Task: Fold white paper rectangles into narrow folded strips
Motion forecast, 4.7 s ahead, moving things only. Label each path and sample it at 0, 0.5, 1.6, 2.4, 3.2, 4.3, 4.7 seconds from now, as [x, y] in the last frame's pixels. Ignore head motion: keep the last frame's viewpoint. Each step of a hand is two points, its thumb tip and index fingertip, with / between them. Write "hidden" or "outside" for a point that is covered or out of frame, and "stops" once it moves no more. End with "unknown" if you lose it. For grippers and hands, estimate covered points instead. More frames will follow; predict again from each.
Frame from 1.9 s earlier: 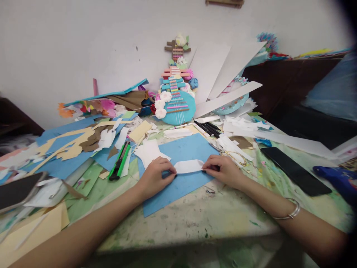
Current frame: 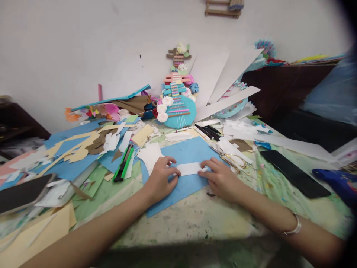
left hand: [175, 175]/[181, 177] [184, 195]/[184, 181] [182, 196]/[183, 179] [181, 194]/[178, 182] [176, 197]/[178, 175] [171, 164]/[178, 167] [177, 152]/[179, 155]
right hand: [208, 176]/[199, 176] [199, 183]/[186, 173] [212, 179]/[204, 172] [206, 180]/[201, 173] [206, 180]/[202, 173] [210, 162]/[200, 162] [186, 155]/[183, 156]

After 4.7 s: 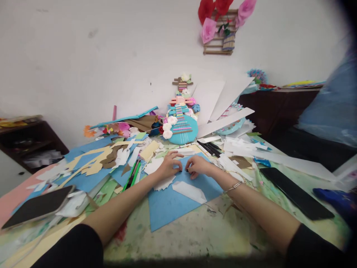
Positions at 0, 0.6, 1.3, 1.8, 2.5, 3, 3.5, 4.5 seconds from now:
white paper strip with folded corners: [189, 191] [195, 182] [198, 173] [203, 178] [191, 169] [190, 172] stops
left hand: [180, 168]/[182, 171] [177, 157]/[179, 154] [190, 172]/[191, 176] [201, 182]/[189, 176] [180, 167]/[180, 168] [177, 170]/[182, 169] [178, 170]/[182, 171] [180, 172]/[183, 173]
right hand: [188, 171]/[185, 172] [190, 166]/[189, 167] [204, 162]/[207, 162] [205, 162]/[202, 161] [204, 164]/[201, 165] [203, 167]/[199, 168] [203, 167]/[200, 169] [204, 170]/[202, 171]

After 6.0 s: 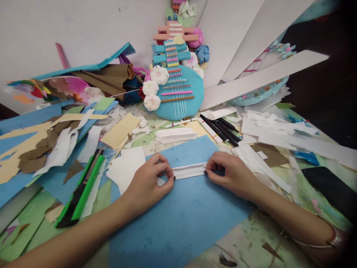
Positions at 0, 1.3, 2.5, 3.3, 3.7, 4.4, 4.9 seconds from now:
left hand: [171, 177]/[172, 180] [170, 183]/[182, 179] [185, 198]/[192, 176] [184, 193]/[187, 176] [176, 186]/[177, 179] [175, 180]/[178, 181] [176, 182]/[184, 178]
right hand: [211, 172]/[210, 174] [210, 172]/[202, 178] [210, 191]/[195, 177] [203, 187]/[199, 175] [207, 183]/[200, 175] [207, 174]/[208, 178] [208, 173]/[210, 176]

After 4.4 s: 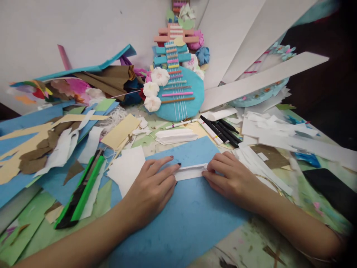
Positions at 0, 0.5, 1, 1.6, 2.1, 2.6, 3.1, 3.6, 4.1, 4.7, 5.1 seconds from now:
left hand: [175, 181]/[178, 182] [175, 183]/[184, 180] [180, 183]/[187, 177] [179, 182]/[187, 176] [175, 174]/[180, 177] [171, 169]/[174, 168] [172, 171]/[174, 172] [174, 173]/[176, 176] [174, 177]/[175, 178] [172, 176]/[180, 182] [176, 180]/[184, 183]
right hand: [207, 175]/[208, 179] [208, 174]/[210, 178] [211, 173]/[213, 178] [212, 171]/[207, 170] [207, 171]/[203, 173] [209, 165]/[208, 166] [208, 170]/[205, 170] [208, 171]/[206, 172] [210, 177]/[205, 179] [208, 181]/[207, 182] [209, 181]/[204, 183]

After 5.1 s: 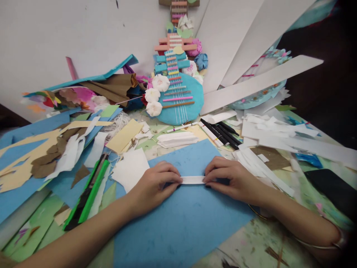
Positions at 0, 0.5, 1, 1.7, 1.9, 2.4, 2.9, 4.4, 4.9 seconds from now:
white paper strip with folded corners: [192, 180] [192, 176] [192, 180] [191, 184] [192, 183] [196, 193] [196, 187] [201, 191] [200, 183]
left hand: [178, 182]/[185, 185] [174, 178]/[175, 179] [177, 181]/[178, 181] [184, 187]/[184, 185] [184, 186]/[184, 185] [192, 195]/[195, 193] [190, 194]/[189, 189] [199, 213]/[208, 214] [200, 205]/[192, 184]
right hand: [210, 183]/[205, 185] [211, 174]/[211, 175] [207, 178]/[202, 177] [206, 183]/[200, 182] [205, 182]/[201, 180] [202, 193]/[197, 191] [205, 182]/[203, 172] [205, 174]/[196, 173] [199, 189]/[191, 169]

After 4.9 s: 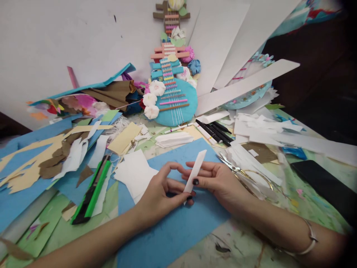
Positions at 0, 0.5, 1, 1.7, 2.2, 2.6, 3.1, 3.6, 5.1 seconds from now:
left hand: [194, 194]/[187, 177] [194, 196]/[181, 181] [194, 196]/[181, 186] [179, 180]/[179, 176] [177, 175]/[176, 170] [172, 178]/[177, 176] [169, 178]/[187, 175] [179, 192]/[192, 180] [185, 178]/[178, 180]
right hand: [192, 179]/[186, 164] [195, 169]/[190, 168] [200, 166]/[194, 156] [206, 165]/[205, 162] [206, 160]/[203, 158] [207, 166]/[199, 166] [202, 169]/[192, 175] [197, 183]/[194, 179] [214, 179]/[206, 168]

